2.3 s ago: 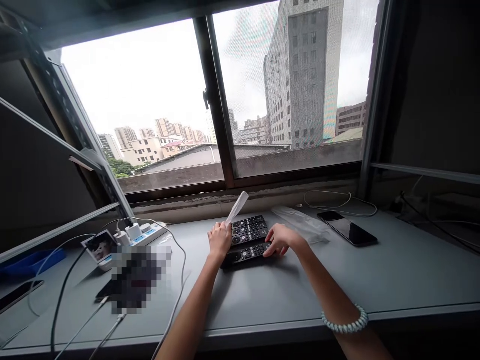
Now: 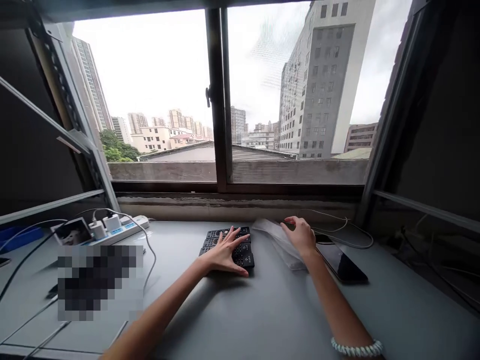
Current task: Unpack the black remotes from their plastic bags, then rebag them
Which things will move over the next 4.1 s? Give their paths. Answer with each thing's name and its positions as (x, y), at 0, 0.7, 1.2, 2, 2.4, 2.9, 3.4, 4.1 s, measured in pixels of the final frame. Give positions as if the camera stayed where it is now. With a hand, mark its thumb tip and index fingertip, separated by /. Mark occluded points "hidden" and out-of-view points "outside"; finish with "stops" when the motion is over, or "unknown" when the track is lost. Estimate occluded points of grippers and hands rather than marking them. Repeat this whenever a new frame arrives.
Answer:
black remote control: (243, 254) (206, 245) (194, 245) (201, 242) (228, 236) (246, 242) (264, 229) (260, 227)
black remote control: (229, 250) (195, 248) (182, 247) stops
black remote control: (217, 245) (183, 245) (171, 244) stops
black remote control: (209, 244) (177, 242) (164, 243) (167, 238) stops
clear plastic bag: (273, 233) (233, 229) (210, 285) (207, 278) (217, 273) (217, 273) (212, 269) (191, 238)
left hand: (246, 279)/(249, 237) (220, 253)/(205, 232) (208, 243)/(197, 233) (206, 248)/(205, 237) (235, 244)/(241, 228) (245, 254)/(245, 230) (248, 270)/(250, 256) (220, 240)/(228, 239)
right hand: (284, 224)/(286, 222) (263, 238)/(258, 234) (250, 260)/(245, 265) (233, 267)/(231, 266) (248, 233)/(248, 229) (248, 236)/(248, 235) (276, 226)/(275, 228) (273, 228)/(271, 229)

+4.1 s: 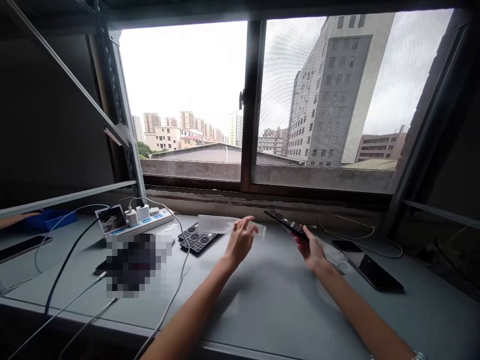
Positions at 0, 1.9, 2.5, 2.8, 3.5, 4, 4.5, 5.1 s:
black remote control: (287, 224) (303, 229) (296, 239) (295, 240) (292, 242) (291, 241) (287, 243) (287, 242)
clear plastic bag: (231, 226) (226, 239) (237, 240) (239, 243) (235, 245) (234, 246) stops
left hand: (249, 233)/(257, 233) (249, 238)/(251, 237) (262, 251)/(263, 241) (264, 254)/(264, 245) (264, 257)/(262, 245) (269, 258)/(263, 251) stops
right hand: (302, 226)/(299, 228) (324, 222)/(315, 219) (314, 227)/(311, 228) unknown

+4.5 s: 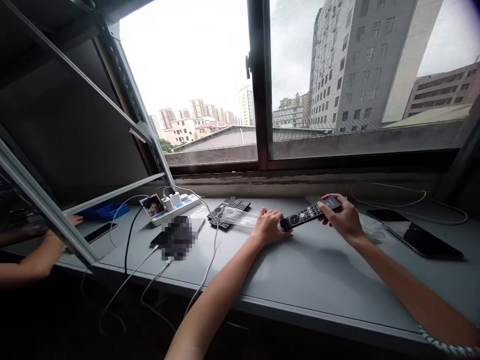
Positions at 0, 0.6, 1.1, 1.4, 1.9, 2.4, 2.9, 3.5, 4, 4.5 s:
black remote control: (310, 213) (309, 212) (306, 211) (306, 208) (308, 208) (306, 211) (294, 218) (289, 219) (285, 214) (287, 214)
left hand: (292, 231)/(283, 224) (293, 231)/(284, 221) (291, 229)/(283, 218) (289, 223)/(282, 211) (276, 221)/(277, 214) (284, 224)/(282, 217) (287, 226)/(283, 218) (290, 227)/(287, 215) (281, 225)/(273, 219) (284, 224)/(276, 215)
right hand: (319, 203)/(322, 201) (316, 202)/(322, 198) (313, 202)/(319, 198) (315, 199)/(320, 197) (318, 198)/(324, 197) (313, 202)/(318, 200) (301, 215)/(300, 213) (295, 220)/(289, 212) (310, 201)/(296, 201) (310, 207)/(300, 202)

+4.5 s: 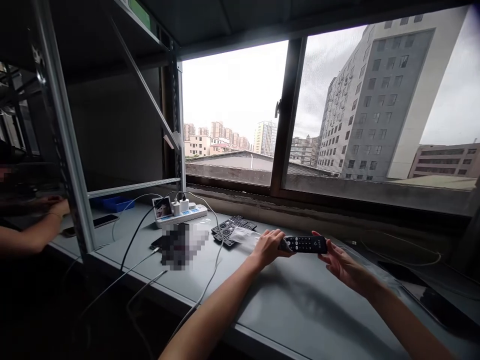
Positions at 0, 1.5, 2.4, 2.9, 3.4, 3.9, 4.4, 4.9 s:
black remote control: (298, 244) (282, 248) (294, 242) (288, 248) (290, 246) (294, 254) (294, 256) (302, 251)
clear plastic bag: (259, 240) (273, 244) (302, 243) (297, 250) (300, 245) (301, 253) (300, 255) (307, 251)
left hand: (293, 254)/(285, 243) (308, 267)/(306, 250) (288, 251)/(290, 238) (295, 259)/(300, 244) (299, 257)/(302, 238) (305, 266)/(306, 247) (306, 265)/(307, 247) (309, 260)/(307, 246)
right hand: (324, 241)/(312, 234) (305, 250)/(298, 243) (324, 241)/(318, 240) (319, 258)/(317, 254) (330, 242)/(319, 243) (320, 250)/(320, 247) (322, 245)/(319, 245) (328, 252)/(327, 246)

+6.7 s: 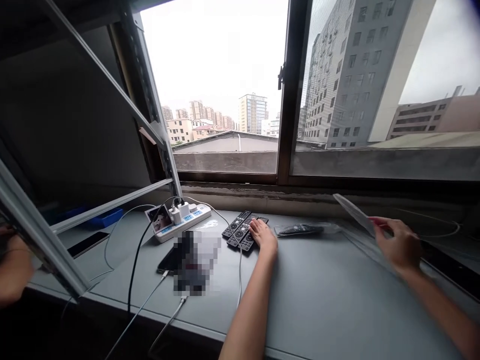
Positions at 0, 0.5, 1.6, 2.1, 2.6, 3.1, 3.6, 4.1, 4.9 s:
black remote control: (253, 234) (259, 230) (361, 222) (361, 223) (360, 223) (350, 223) (344, 219) (345, 223) (362, 227)
clear plastic bag: (360, 216) (315, 255) (319, 256) (311, 251) (307, 254) (296, 245) (294, 243) (289, 242) (288, 240)
left hand: (264, 231)/(261, 220) (268, 226)/(266, 215) (339, 248)/(323, 220) (325, 249)/(309, 234) (340, 268)/(330, 249) (309, 245)/(315, 244) (315, 245)/(319, 238) (304, 243)/(314, 246) (307, 242)/(315, 238)
right hand: (375, 226)/(365, 219) (325, 254)/(320, 252) (359, 220)/(357, 211) (362, 221)/(359, 213) (365, 222)/(361, 212) (347, 231)/(344, 218) (354, 235)/(338, 229) (350, 232)/(340, 225) (382, 221)/(375, 221)

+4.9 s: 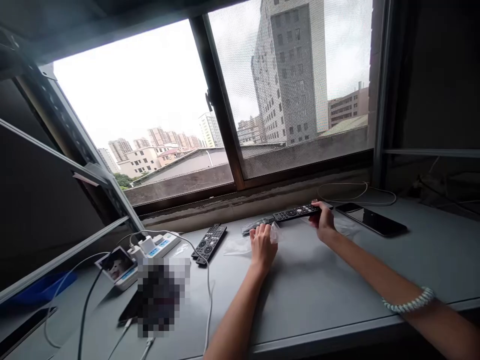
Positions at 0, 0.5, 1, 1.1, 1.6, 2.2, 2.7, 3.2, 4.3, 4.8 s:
black remote control: (299, 212) (303, 218) (307, 221) (307, 222) (296, 225) (287, 226) (283, 230) (283, 232) (267, 245) (275, 243)
clear plastic bag: (251, 243) (252, 244) (256, 251) (257, 252) (252, 253) (245, 251) (242, 254) (240, 258) (239, 249) (243, 254)
left hand: (267, 239)/(273, 233) (275, 237)/(275, 235) (296, 253)/(284, 245) (298, 255)/(284, 245) (290, 250)/(278, 241) (279, 243)/(273, 237) (278, 242)/(272, 236) (278, 243)/(272, 235) (282, 249)/(275, 229) (288, 251)/(277, 231)
right hand: (313, 202)/(310, 203) (311, 203)/(309, 206) (307, 210)/(307, 208) (307, 209)/(306, 207) (299, 212)/(300, 215) (291, 215)/(285, 219) (282, 223)/(285, 232) (291, 214)/(281, 217) (274, 237)/(270, 230) (280, 237)/(274, 231)

